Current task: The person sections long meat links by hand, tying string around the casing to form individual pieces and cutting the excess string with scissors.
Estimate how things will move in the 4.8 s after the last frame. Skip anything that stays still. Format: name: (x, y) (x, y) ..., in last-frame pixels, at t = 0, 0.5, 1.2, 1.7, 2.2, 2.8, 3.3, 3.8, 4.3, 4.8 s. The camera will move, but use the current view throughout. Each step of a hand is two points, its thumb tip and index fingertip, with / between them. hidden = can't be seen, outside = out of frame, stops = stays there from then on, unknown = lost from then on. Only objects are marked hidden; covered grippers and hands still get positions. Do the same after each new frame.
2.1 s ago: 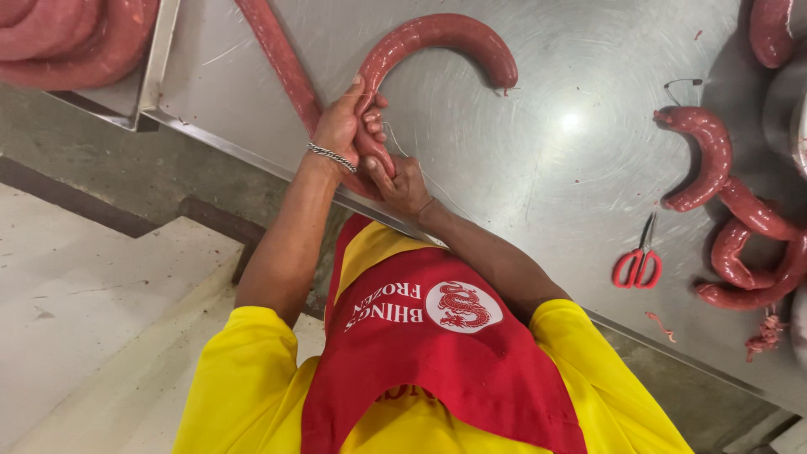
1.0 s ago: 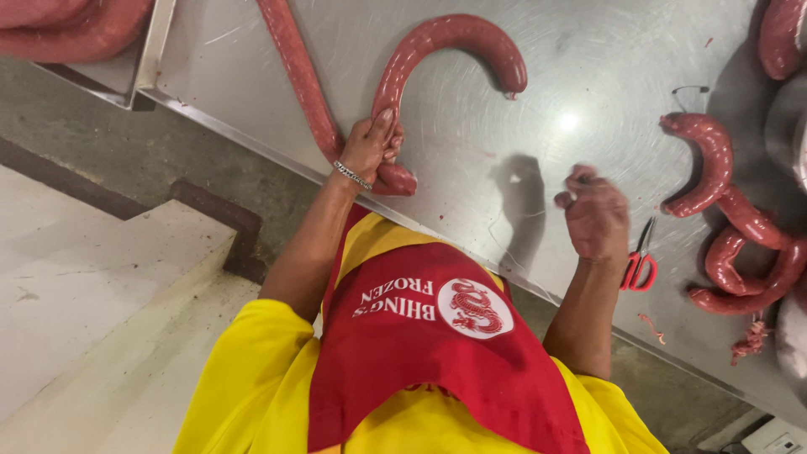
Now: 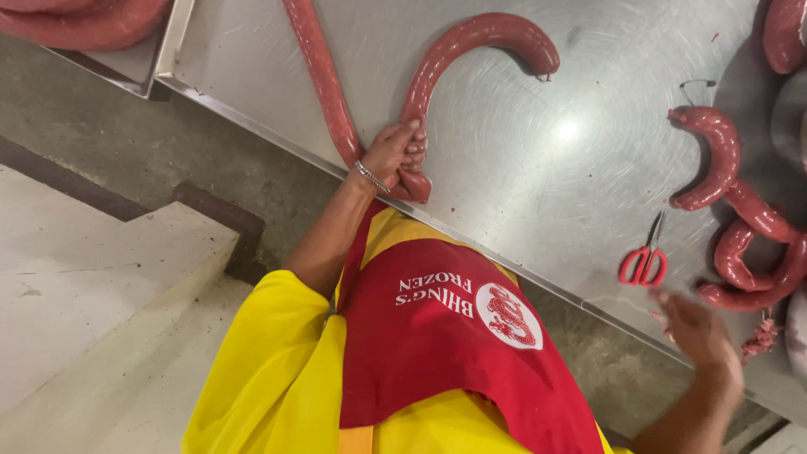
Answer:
long red sausage: (414, 116) (411, 116) (423, 130) (417, 132) (425, 130) (432, 133) (439, 137) (439, 127) (436, 125) (438, 134)
thin white string: (605, 300) (641, 309) (645, 307) (649, 306) (651, 341) (580, 298) (506, 155) (461, 194) (550, 246) (638, 297)
left hand: (416, 119)/(412, 140) (405, 135)/(405, 144) (419, 146)/(419, 156) (418, 150)/(411, 158) (421, 144)/(421, 154) (431, 152)/(430, 164) (438, 160)/(438, 179) (445, 140)/(458, 157) (438, 156)/(448, 152) (434, 166)/(450, 166)
right hand: (668, 300)/(663, 298) (670, 315)/(663, 313) (463, 187)/(480, 167) (627, 259)/(665, 247) (664, 198)/(665, 189) (602, 256)/(598, 261) (523, 83)/(534, 41) (495, 242)/(471, 222) (602, 333)/(596, 322) (671, 210)/(672, 192)

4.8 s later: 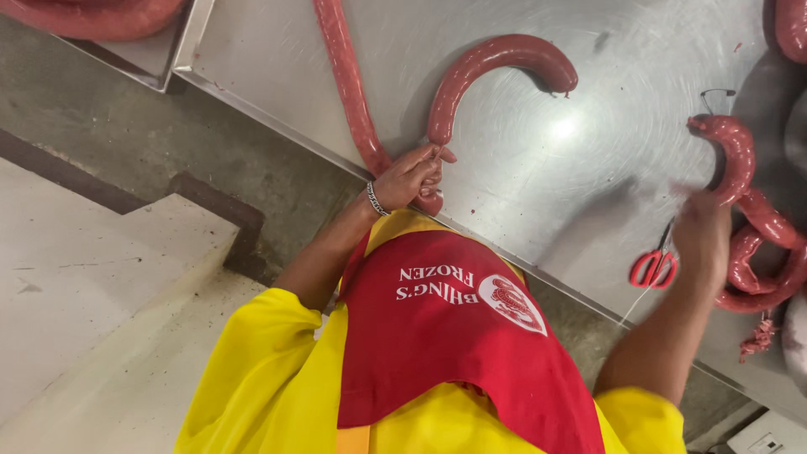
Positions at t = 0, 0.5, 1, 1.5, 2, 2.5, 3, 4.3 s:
long red sausage: (439, 131) (426, 130) (426, 122) (428, 95) (460, 117) (477, 123) (444, 117) (435, 112)
red-handled scissors: (657, 259) (657, 259) (657, 259) (657, 259) (657, 259) (657, 259) (544, 211) (760, 327)
thin white string: (641, 298) (630, 304) (617, 311) (565, 333) (587, 361) hidden hidden hidden
left hand: (435, 164)/(450, 164) (423, 150)/(440, 157) (434, 154)/(440, 155) (434, 124)/(432, 121) (479, 195)/(473, 163) (466, 155)/(468, 163) (428, 144)/(431, 154) (462, 156)/(476, 159)
right hand: (672, 211)/(673, 192) (462, 172)/(449, 112) (587, 302)/(585, 294) (576, 350)/(569, 355) outside (649, 300)/(674, 299) (537, 216)/(558, 215) (495, 220)/(483, 218)

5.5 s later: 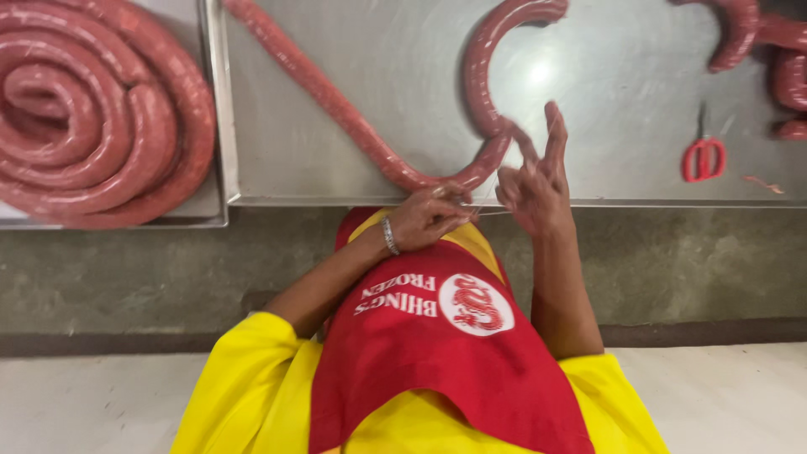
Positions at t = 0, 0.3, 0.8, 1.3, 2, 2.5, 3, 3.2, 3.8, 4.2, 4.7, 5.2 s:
long red sausage: (494, 131) (503, 135) (470, 115) (481, 111) (504, 103) (482, 102) (426, 80) (420, 68) (408, 65) (416, 51) (402, 47) (389, 48)
thin white string: (485, 206) (500, 196) (524, 180) (550, 162) stops
left hand: (460, 218)/(472, 213) (379, 190)/(391, 158) (383, 206)/(361, 193) (382, 200)/(367, 183) (380, 198)/(348, 197) (392, 180)/(373, 150) (361, 151)/(353, 154) (364, 152)/(378, 151) (366, 131)/(380, 158) (347, 73)/(368, 95) (340, 80)/(360, 104) (317, 100)/(346, 121)
right hand: (516, 171)/(556, 107) (501, 58)/outside (572, 30)/outside (391, 183)/(375, 156) (580, 167)/(635, 123) (618, 124)/(656, 84) (596, 42)/outside (570, 54)/(591, 3) (408, 200)/(414, 167) (354, 175)/(354, 164) (349, 151)/(348, 159) (367, 157)/(374, 127)

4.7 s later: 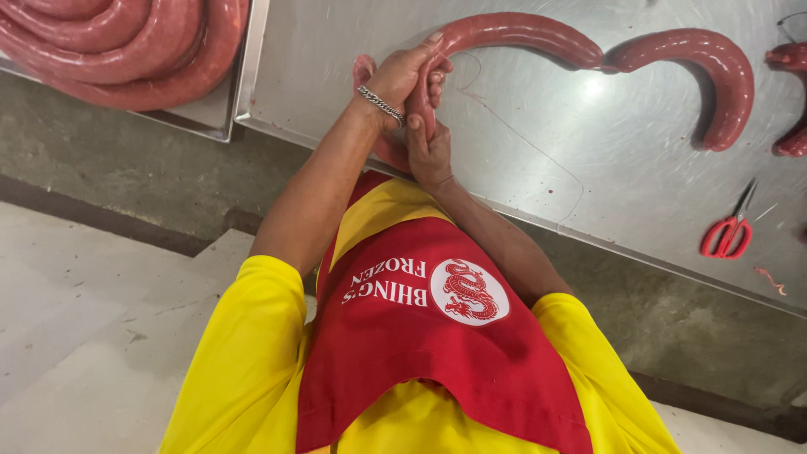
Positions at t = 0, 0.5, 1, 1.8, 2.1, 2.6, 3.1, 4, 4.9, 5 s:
long red sausage: (517, 29) (504, 25) (505, 18) (499, 31) (518, 32) (524, 27) (510, 26) (509, 2) (598, 54) (597, 55)
thin white string: (542, 151) (542, 151) (537, 177) (615, 248) (540, 249) (554, 238) (567, 244) (592, 255) (535, 163) (526, 149)
left hand: (434, 37)/(443, 71) (401, 50)/(420, 83) (414, 81)/(417, 115) (416, 88)/(411, 125) (416, 99)/(411, 129) (406, 110)/(401, 119) (413, 123)/(414, 136) (401, 106)/(396, 120) (461, 134)/(458, 151) (458, 133)/(468, 149)
right hand: (413, 117)/(406, 123) (430, 131)/(452, 103) (463, 130)/(458, 138) (700, 284)/(686, 286) (577, 289)/(575, 288) (615, 290)/(612, 296) (585, 80)/(591, 59) (625, 307)/(619, 313) (506, 149)/(501, 87) (550, 154)/(549, 96)

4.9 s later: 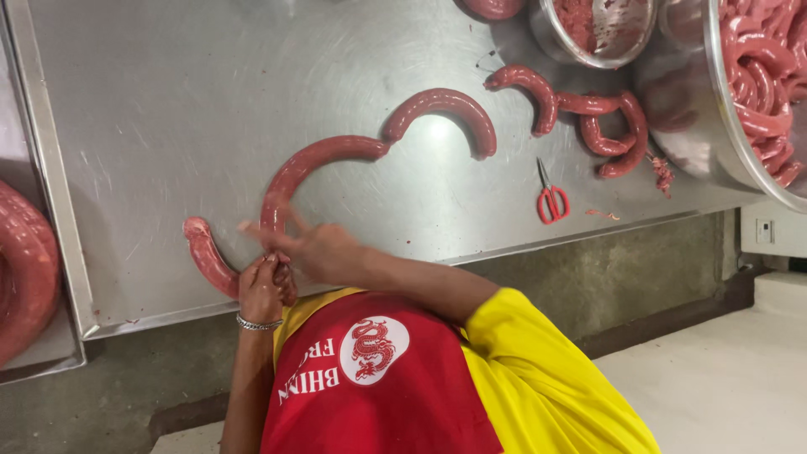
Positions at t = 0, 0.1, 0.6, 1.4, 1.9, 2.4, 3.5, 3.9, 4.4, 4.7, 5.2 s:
long red sausage: (334, 148) (334, 149) (295, 141) (282, 149) (262, 156) (261, 162) (358, 141) (430, 162) hidden hidden hidden
short red sausage piece: hidden hidden hidden hidden hidden hidden (195, 275) (189, 279) (184, 291) (188, 293) (223, 287)
red-handled scissors: (550, 195) (550, 195) (550, 195) (550, 195) (481, 212) (291, 275) (437, 214) stops
thin white string: (321, 251) (306, 247) (474, 287) (392, 279) hidden hidden hidden hidden hidden hidden hidden
left hand: (275, 256)/(281, 269) (272, 256)/(288, 262) (279, 252)/(279, 248) (236, 269)/(246, 256) (227, 268)/(232, 256) (228, 269)/(240, 256) (278, 265)/(287, 261) (269, 264)/(277, 258) (284, 264)/(289, 262) (288, 261)/(292, 258) (287, 267)/(295, 264)
right hand: (301, 252)/(253, 220) (325, 241)/(276, 213) (553, 302)/(546, 298) (545, 240)/(548, 251) (473, 231)/(481, 230) (285, 298)/(306, 295) (365, 139)/(364, 131) (458, 157)/(469, 156) unknown

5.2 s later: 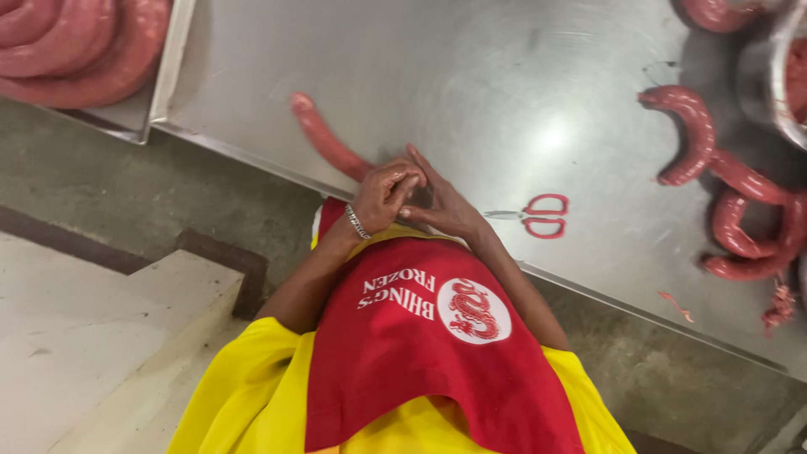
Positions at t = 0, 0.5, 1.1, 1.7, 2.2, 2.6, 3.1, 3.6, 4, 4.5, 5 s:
short red sausage piece: (340, 155) (369, 162) (350, 148) (356, 154) (365, 164) (371, 163) (357, 160) (392, 186) stops
red-handled scissors: (533, 216) (533, 216) (533, 216) (533, 216) (533, 216) (533, 216) (533, 216) (572, 249) (476, 215) (509, 247) (572, 216)
thin white string: hidden hidden (503, 267) (431, 231) (437, 200) (502, 276) (554, 292) (494, 186) (489, 166) hidden hidden
left hand: (411, 176)/(417, 178) (427, 196)/(432, 206) (415, 181)/(416, 190) (433, 192)/(435, 200) (434, 214)/(446, 192) (430, 197)/(429, 207) (449, 184)/(458, 191) (490, 135)/(497, 137) (492, 125)/(497, 126) (462, 112)/(468, 112) (452, 194)/(464, 192)
right hand: (417, 209)/(429, 149) (445, 234)/(467, 184) (586, 314)/(575, 309) (432, 247)/(435, 248) (447, 197)/(447, 200) (484, 303)/(480, 290) (583, 303)/(588, 302) (570, 263)/(584, 256) (456, 245)/(492, 226) (511, 245)/(522, 245) (472, 192)/(474, 175)

